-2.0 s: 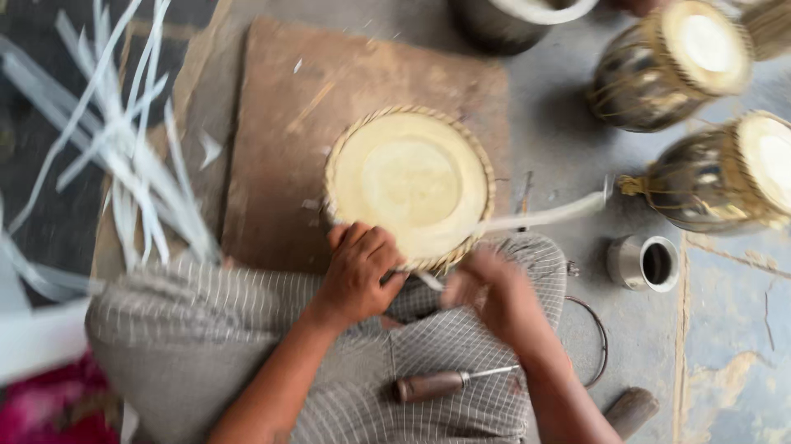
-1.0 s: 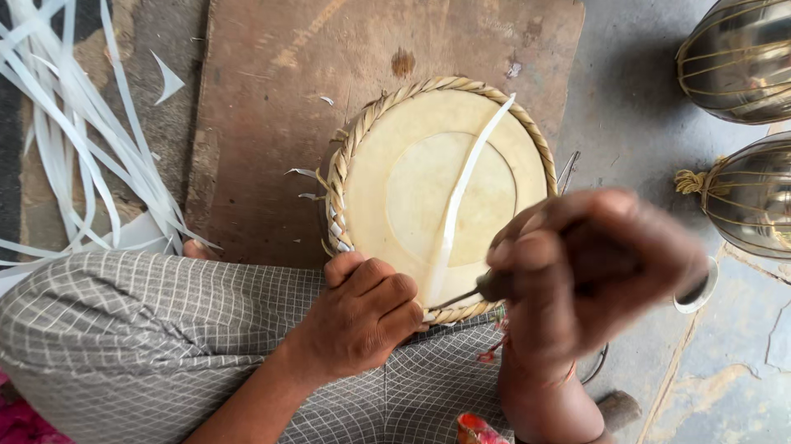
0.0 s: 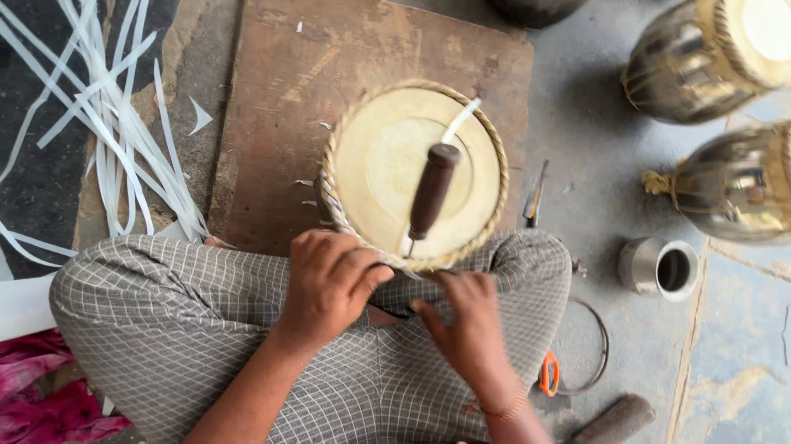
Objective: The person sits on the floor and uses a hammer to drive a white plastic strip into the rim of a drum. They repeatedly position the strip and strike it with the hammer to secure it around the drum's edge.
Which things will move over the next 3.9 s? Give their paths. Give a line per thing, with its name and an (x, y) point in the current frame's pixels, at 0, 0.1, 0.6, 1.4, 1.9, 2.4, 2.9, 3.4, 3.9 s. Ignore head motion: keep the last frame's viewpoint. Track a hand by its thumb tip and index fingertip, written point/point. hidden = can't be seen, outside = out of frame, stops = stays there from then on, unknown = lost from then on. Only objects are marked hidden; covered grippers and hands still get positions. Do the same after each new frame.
white plastic strip: (452, 128) (401, 293) (381, 325) (391, 312) (380, 295) (378, 300) (378, 300) (377, 304) (392, 310)
left hand: (389, 278)/(373, 261) (391, 287)/(369, 283) (373, 282)/(380, 295) (407, 323)/(407, 319) (379, 274)/(381, 273) (376, 277)/(377, 274) (375, 275)/(377, 272) (380, 278)/(383, 273) (380, 281)/(385, 275)
right hand: (423, 300)/(432, 290) (403, 330)/(403, 322) (423, 337)/(413, 351) (422, 318)/(427, 300) (429, 314)/(429, 293) (431, 308)/(428, 290) (428, 309)/(425, 290) (431, 300)/(429, 280) (410, 153)/(419, 134)

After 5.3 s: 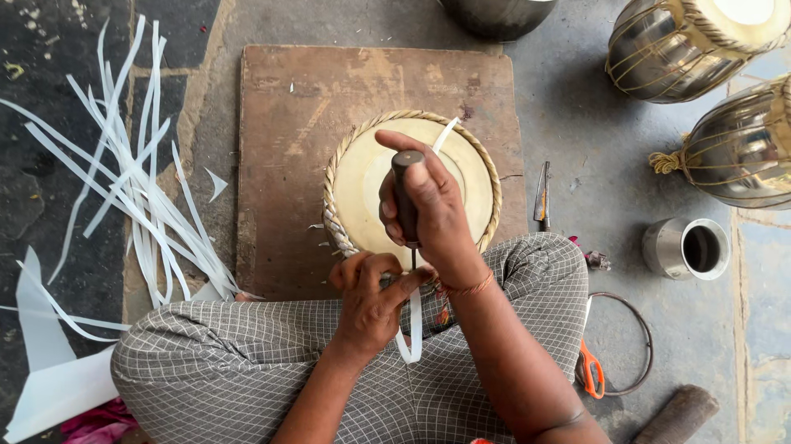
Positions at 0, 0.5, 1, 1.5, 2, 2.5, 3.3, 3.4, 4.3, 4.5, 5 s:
awl with dark wooden handle: (409, 207) (478, 265) (434, 419) (434, 419) (434, 419) (434, 419) (426, 425) (451, 360) (455, 191) (505, 238) (542, 273)
white plastic strip: (414, 323) (409, 219) (414, 238) (447, 252) (447, 273) (420, 213) stops
left hand: (412, 284)/(433, 274) (400, 278)/(423, 276) (410, 287)/(405, 274) (413, 295)/(406, 279) (421, 290)/(412, 279) (430, 290)/(419, 272) (428, 297)/(426, 273) (427, 297)/(426, 272) (425, 281)/(421, 269) (421, 281)/(414, 277) (418, 279)/(417, 280)
right hand: (420, 163)/(383, 138) (457, 300)/(444, 278) (415, 293)/(426, 262) (427, 272)/(430, 260) (422, 255)/(426, 257) (530, 247)/(547, 213) (446, 436)/(413, 404) (469, 386)/(434, 340) (441, 160)/(463, 124) (494, 230)/(479, 219) (538, 279)/(498, 261)

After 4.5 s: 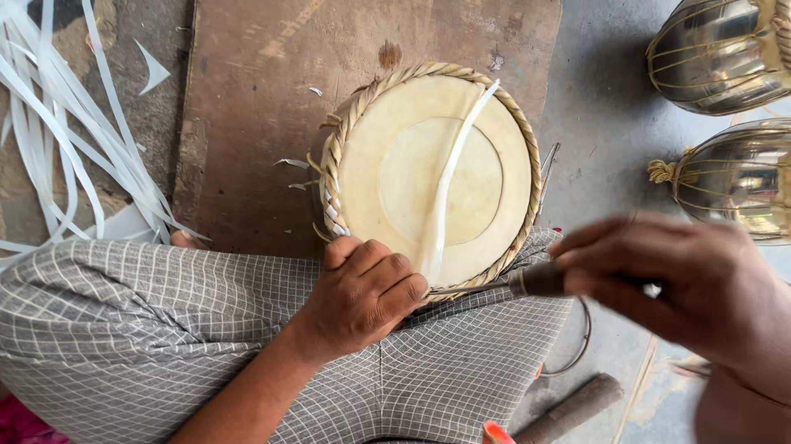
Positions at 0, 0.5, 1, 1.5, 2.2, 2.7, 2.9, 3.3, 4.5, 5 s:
awl with dark wooden handle: (556, 280) (558, 305) (533, 333) (499, 358) (455, 360) (467, 380) stops
white plastic strip: (440, 210) (440, 210) (440, 210) (440, 210) (440, 210) (440, 210) (435, 218) (442, 214) (450, 301) (455, 296)
left hand: (423, 292)/(419, 289) (421, 289)/(421, 291) (425, 288)/(419, 287) (424, 296)/(421, 282) (426, 290)/(419, 285) (405, 286)/(419, 278) (402, 257)/(415, 248) (460, 138)/(442, 109) (479, 350)/(459, 352) (473, 365)/(462, 357)
right hand: (561, 280)/(543, 262) (567, 324)/(517, 284) (543, 373)/(511, 324) (494, 374)/(485, 326) (451, 365)/(452, 319) (452, 282)/(461, 262) (428, 246)/(449, 244) (459, 237)/(464, 231) (470, 359)/(466, 346) (467, 351)/(464, 340)

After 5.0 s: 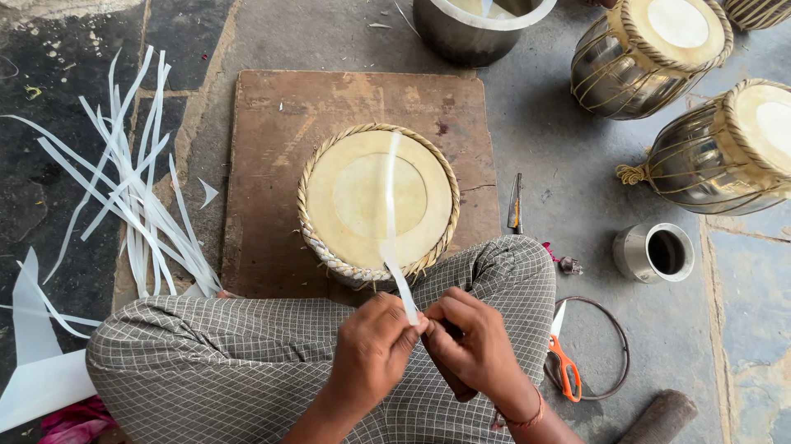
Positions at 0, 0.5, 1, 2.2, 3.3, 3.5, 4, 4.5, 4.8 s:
steel drum with cream skin and braided rim: (378, 202) (378, 202) (378, 202) (377, 202) (373, 201) (377, 202) (362, 191) (359, 196) (354, 186)
awl with dark wooden handle: (446, 368) (423, 340) (416, 344) (450, 412) (450, 412) (452, 409) (457, 401) (462, 210) (375, 169)
white plastic strip: (397, 274) (375, 230) (376, 231) (382, 234) (387, 280) (388, 299) (383, 264) stops
left hand: (421, 325)/(414, 322) (369, 268)/(355, 272) (368, 266)/(358, 274) (373, 274)/(375, 269) (393, 251)/(373, 243) (390, 246)/(373, 242) (366, 258)/(361, 245) (387, 287)/(382, 270) (383, 278)/(383, 272)
right hand: (426, 324)/(426, 318) (411, 364)/(409, 322) (399, 363)/(404, 322) (392, 293)/(410, 297) (395, 313)/(394, 332) (402, 320)/(403, 341) (471, 407)/(478, 376) (529, 197)/(532, 180) (439, 161)/(454, 140)

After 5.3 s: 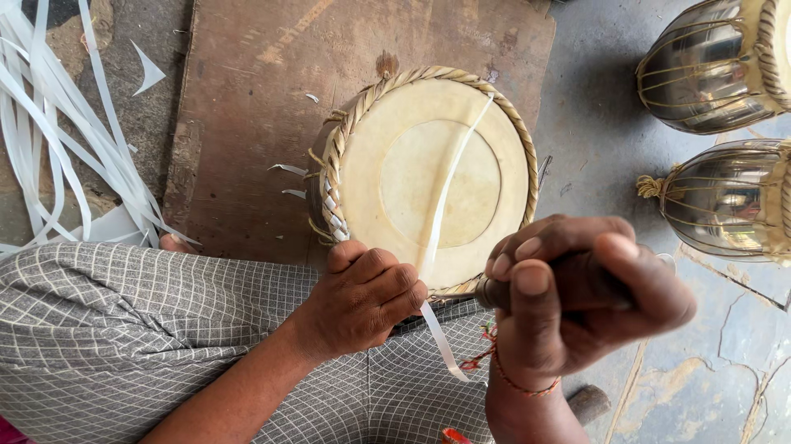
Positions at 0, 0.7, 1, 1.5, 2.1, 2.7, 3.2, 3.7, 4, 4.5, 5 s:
steel drum with cream skin and braided rim: (428, 181) (426, 186) (426, 180) (427, 188) (442, 200) (435, 211) stops
awl with dark wooden handle: (556, 284) (548, 375) (545, 361) (484, 383) (446, 399) outside outside outside outside (435, 397) (429, 386)
white plastic strip: (424, 290) (424, 290) (424, 290) (424, 290) (424, 290) (485, 335) (486, 339) (483, 341) (457, 326) (427, 297) (419, 286)
left hand: (416, 291)/(421, 294) (426, 303)/(425, 287) (429, 304)/(425, 290) (433, 309)/(422, 295) (424, 300)/(422, 287) (472, 314)/(470, 315) (472, 359)/(460, 354) (508, 387)/(488, 385) (492, 379)/(468, 378) (419, 297)/(393, 303) (409, 282)/(392, 290)
right hand: (538, 267)/(614, 251) (553, 382)/(551, 329) (550, 380)/(518, 319) (478, 397)/(479, 344) (450, 371)/(428, 326) (504, 330)/(472, 341) (509, 384)/(504, 360) (502, 393)/(543, 345) (485, 369)/(493, 293) (418, 393)/(427, 335) (412, 386)/(417, 329)

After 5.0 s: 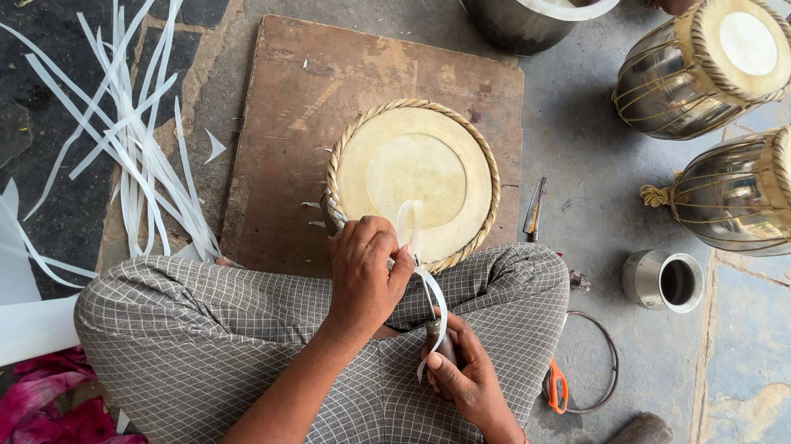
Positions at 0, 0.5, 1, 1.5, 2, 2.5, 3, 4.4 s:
steel drum with cream skin and braided rim: (412, 187) (414, 190) (413, 195) (409, 190) (410, 189) (413, 189) (410, 184) (399, 152)
awl with dark wooden handle: (440, 343) (447, 362) (440, 371) (433, 381) (433, 381) (433, 381) (433, 381) (446, 187)
white plastic strip: (414, 249) (423, 254) (404, 283) (407, 281) (412, 309) (419, 305) (417, 303) (394, 59)
left hand: (408, 250)/(395, 254) (423, 261)/(411, 258) (393, 268)/(396, 264) (397, 285)/(395, 265) (393, 278)/(392, 260) (394, 282)/(394, 262) (395, 269)/(395, 263) (435, 155)/(401, 131)
right hand: (430, 352)/(434, 311) (443, 342)/(421, 310) (456, 423)/(456, 399) (418, 293)/(423, 280) (444, 317)/(438, 283) (434, 296)/(419, 318) (481, 326)/(465, 331) (470, 242)/(475, 194)

